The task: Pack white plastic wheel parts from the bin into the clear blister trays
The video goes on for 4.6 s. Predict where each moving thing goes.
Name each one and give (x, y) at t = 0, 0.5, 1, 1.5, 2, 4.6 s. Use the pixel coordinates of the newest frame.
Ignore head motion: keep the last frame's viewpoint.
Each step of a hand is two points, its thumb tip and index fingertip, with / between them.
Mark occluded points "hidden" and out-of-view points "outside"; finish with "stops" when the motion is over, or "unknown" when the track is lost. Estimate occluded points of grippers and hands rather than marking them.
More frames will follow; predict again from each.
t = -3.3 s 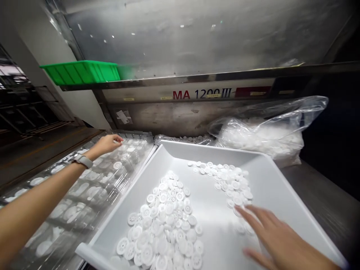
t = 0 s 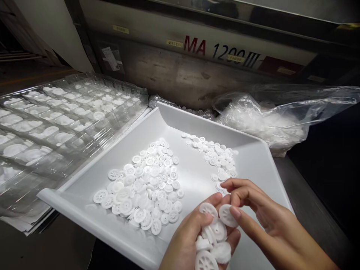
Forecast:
handful of white plastic wheels: (213, 238) (212, 240) (214, 247) (217, 247) (215, 249) (209, 240)
left hand: (212, 208)/(213, 198) (206, 205)/(220, 198) (210, 209)/(229, 198) (214, 212)/(236, 198) (207, 208)/(228, 198) (202, 206)/(218, 193)
right hand: (230, 205)/(231, 208) (229, 213)/(222, 202) (234, 217)/(233, 215) (243, 201)/(239, 208) (260, 209)/(253, 209) (219, 221)/(206, 193)

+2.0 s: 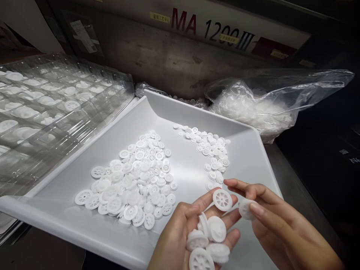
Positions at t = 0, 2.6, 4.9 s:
handful of white plastic wheels: (208, 240) (202, 232) hidden
left hand: (199, 200)/(221, 188) (194, 199)/(211, 184) unknown
right hand: (253, 198)/(245, 197) (211, 213)/(198, 187) (247, 237)/(228, 212)

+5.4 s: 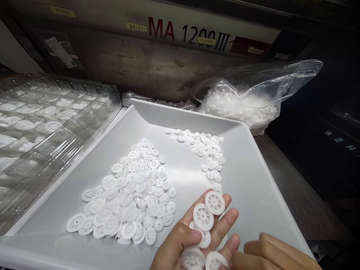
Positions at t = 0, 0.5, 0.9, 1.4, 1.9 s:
handful of white plastic wheels: (202, 238) (202, 238) (201, 238) (192, 241) (194, 240)
white plastic wheel: (214, 202) (211, 193) (209, 187) (141, 171) hidden

